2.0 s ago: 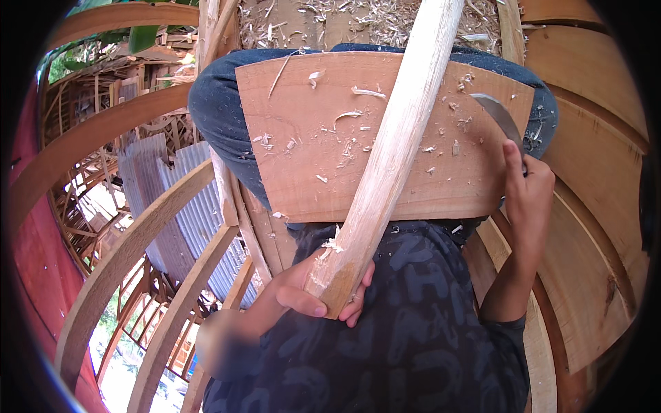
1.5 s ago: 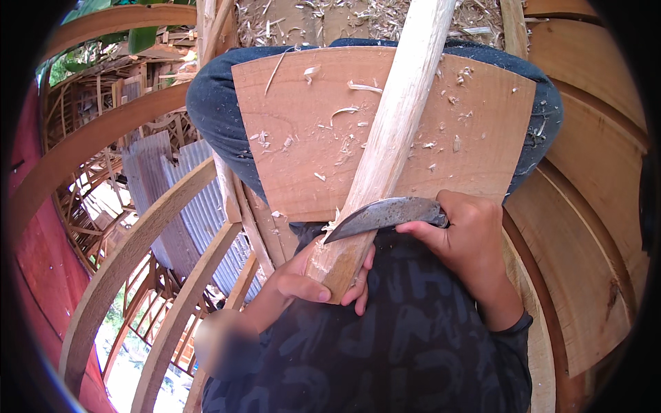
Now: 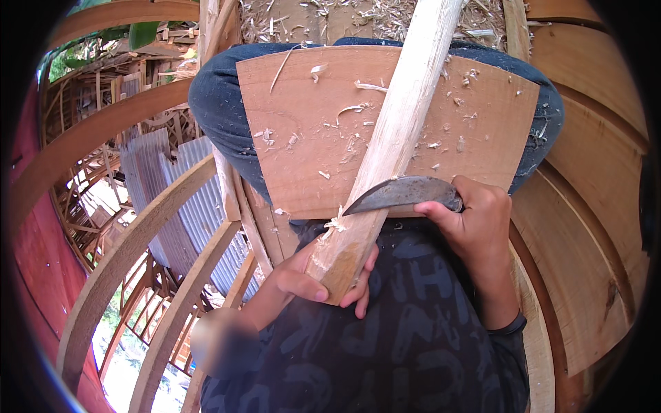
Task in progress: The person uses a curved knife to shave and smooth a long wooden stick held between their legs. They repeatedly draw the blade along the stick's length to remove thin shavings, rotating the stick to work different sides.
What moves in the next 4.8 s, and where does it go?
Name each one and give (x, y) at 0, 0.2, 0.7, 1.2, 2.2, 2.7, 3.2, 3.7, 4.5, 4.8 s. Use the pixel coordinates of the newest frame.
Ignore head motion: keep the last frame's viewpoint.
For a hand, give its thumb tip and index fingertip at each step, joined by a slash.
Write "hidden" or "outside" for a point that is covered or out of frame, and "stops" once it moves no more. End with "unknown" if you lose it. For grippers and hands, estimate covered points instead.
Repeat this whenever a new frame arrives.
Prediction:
long pale wooden stick: (399, 129) (396, 131) (403, 110) (409, 100) stops
curved steel knife: (416, 190) (495, 133) (472, 147) (466, 146) (466, 146) (466, 147) (467, 146) (467, 146) (468, 147) (461, 173)
right hand: (416, 198)/(462, 202) (477, 155)/(496, 181) (464, 164)/(475, 172) (464, 168)/(471, 167) (465, 169)/(468, 165) (465, 169)/(470, 166) (466, 169)/(470, 164) (465, 168)/(472, 168) (466, 169)/(469, 166) (446, 193)/(463, 196)

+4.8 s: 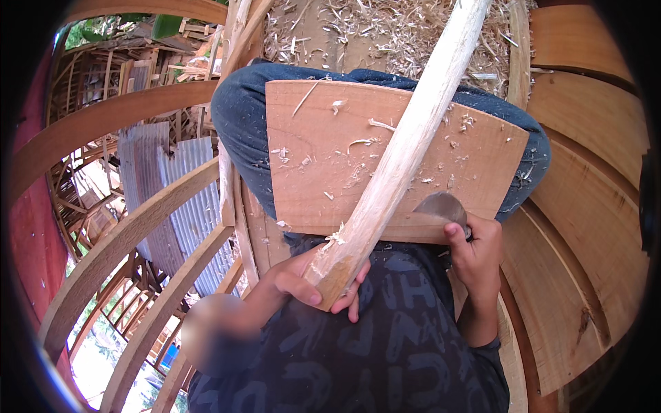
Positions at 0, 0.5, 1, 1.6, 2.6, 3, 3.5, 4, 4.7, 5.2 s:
long pale wooden stick: (409, 142) (411, 148) (408, 150) (409, 156) (412, 158) (413, 154) (408, 159) (398, 156) stops
curved steel knife: (449, 210) (400, 234) (392, 246) (398, 239) (406, 229) (415, 217) (417, 213) (388, 232) (396, 226) (521, 173)
left hand: (315, 303)/(365, 273) (320, 307)/(370, 273) (315, 303)/(368, 269) (324, 307)/(369, 270) (328, 309)/(370, 274) (327, 307)/(370, 272) (317, 303)/(369, 267) (303, 301)/(360, 271) (308, 306)/(361, 275) (314, 311)/(346, 277)
right hand: (434, 226)/(449, 230) (406, 233)/(444, 238) (386, 260)/(430, 256) (387, 259)/(432, 253) (396, 246)/(439, 243) (402, 232)/(452, 232) (408, 223)/(455, 227) (386, 247)/(431, 249) (392, 237)/(437, 240) (515, 183)/(513, 216)

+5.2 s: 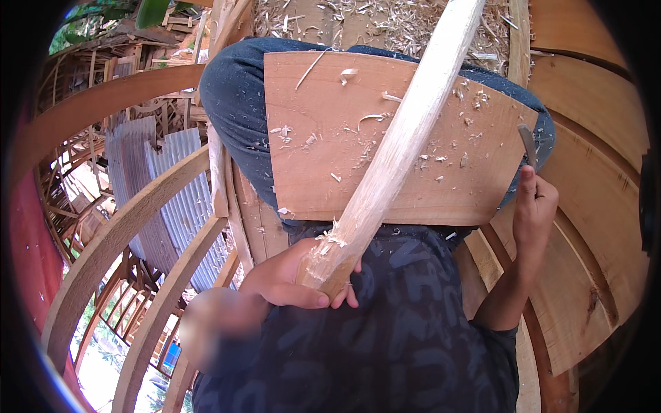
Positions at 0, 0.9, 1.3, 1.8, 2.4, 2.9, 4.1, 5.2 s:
long pale wooden stick: (408, 132) (394, 125) (398, 127) (402, 129) (406, 129) (406, 131) (410, 132) (414, 140)
curved steel knife: (530, 150) (468, 151) (402, 198) (398, 212) (389, 218) (508, 134) (419, 181) (430, 210)
left hand: (326, 304)/(357, 264) (339, 288)/(328, 243) (339, 280)/(322, 235) (348, 279)/(328, 235) (360, 267)/(326, 228) (359, 272)/(326, 232) (369, 270)/(339, 227) (371, 277)/(346, 230)
right hand: (525, 160)/(522, 194) (464, 172)/(480, 195) (405, 215)/(445, 217) (406, 225)/(441, 227) (405, 227)/(441, 229) (492, 157)/(500, 180) (418, 198)/(458, 206) (432, 223)/(457, 227)

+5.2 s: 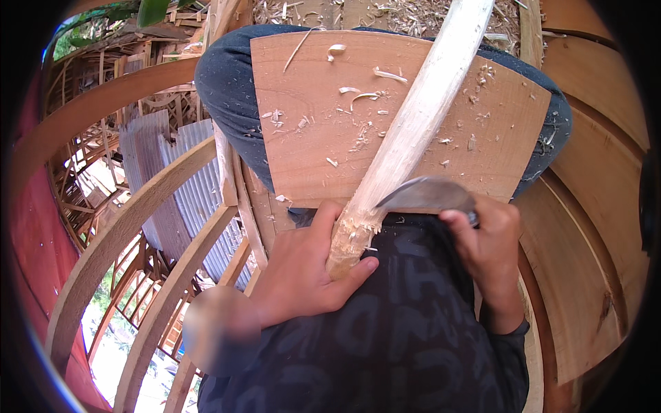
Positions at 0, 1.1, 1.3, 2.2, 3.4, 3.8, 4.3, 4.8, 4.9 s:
long pale wooden stick: (417, 118) (411, 119) (413, 119) (409, 125) (401, 129) (401, 129) (403, 128) (411, 126) (411, 125)
curved steel knife: (438, 194) (421, 187) (500, 133) (437, 196) (488, 152) (394, 209) (395, 206) (512, 124) (491, 147)
left hand: (373, 264)/(347, 214) (372, 261)/(346, 214) (371, 265)/(348, 217) (373, 257)/(339, 210) (367, 254)/(333, 207) (360, 253)/(341, 214) (371, 256)/(334, 208) stops
right hand: (439, 208)/(467, 213) (415, 203)/(460, 206) (475, 164)/(495, 184) (436, 211)/(461, 218) (467, 183)/(473, 196) (409, 214)/(438, 219) (395, 228)/(428, 228) (491, 160)/(500, 187) (475, 177)/(487, 201)

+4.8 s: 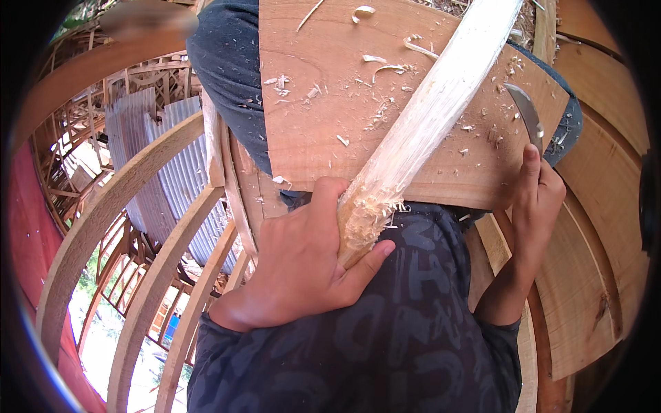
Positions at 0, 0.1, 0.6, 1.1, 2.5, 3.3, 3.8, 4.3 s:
long pale wooden stick: (436, 103) (437, 102) (429, 107) (431, 106) (438, 113) (449, 114) stops
curved steel knife: (530, 118) (510, 137) (538, 99) (465, 129) (503, 120) (535, 140) (514, 132) (461, 145)
left hand: (378, 244)/(347, 187) (383, 243)/(347, 185) (385, 249)/(348, 186) (378, 242)/(350, 186) (394, 259)/(368, 197) (394, 268)/(380, 199) (400, 259)/(379, 183) (400, 259)/(381, 201)
right hand: (508, 150)/(511, 179) (494, 166)/(500, 192) (517, 129)/(519, 170) (454, 155)/(480, 171) (494, 150)/(507, 179) (525, 167)/(523, 195) (505, 152)/(514, 172) (454, 170)/(485, 179)

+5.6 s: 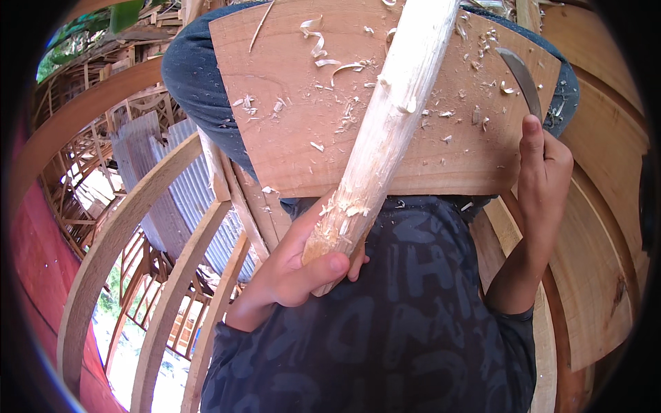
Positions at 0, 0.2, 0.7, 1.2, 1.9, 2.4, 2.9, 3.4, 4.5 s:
long pale wooden stick: (393, 114) (395, 112) (393, 97) (391, 82) (392, 78) (390, 77) (386, 73) (376, 67) (370, 77)
curved steel knife: (525, 85) (382, 175) (540, 55) (408, 141) (503, 84) (415, 108) (528, 70) (383, 110) (413, 61)
left hand: (343, 261)/(368, 192) (349, 258)/(366, 194) (357, 253)/(356, 200) (362, 233)/(339, 185) (354, 227)/(337, 189) (351, 227)/(337, 186) (347, 227)/(332, 190) (340, 228)/(327, 190) (322, 231)/(315, 200)
right hand: (499, 120)/(510, 149) (402, 188)/(446, 185) (525, 84)/(528, 120) (406, 158)/(455, 163) (491, 105)/(502, 135) (412, 126)/(453, 139) (516, 85)/(518, 120) (396, 118)/(435, 129) (410, 76)/(453, 101)

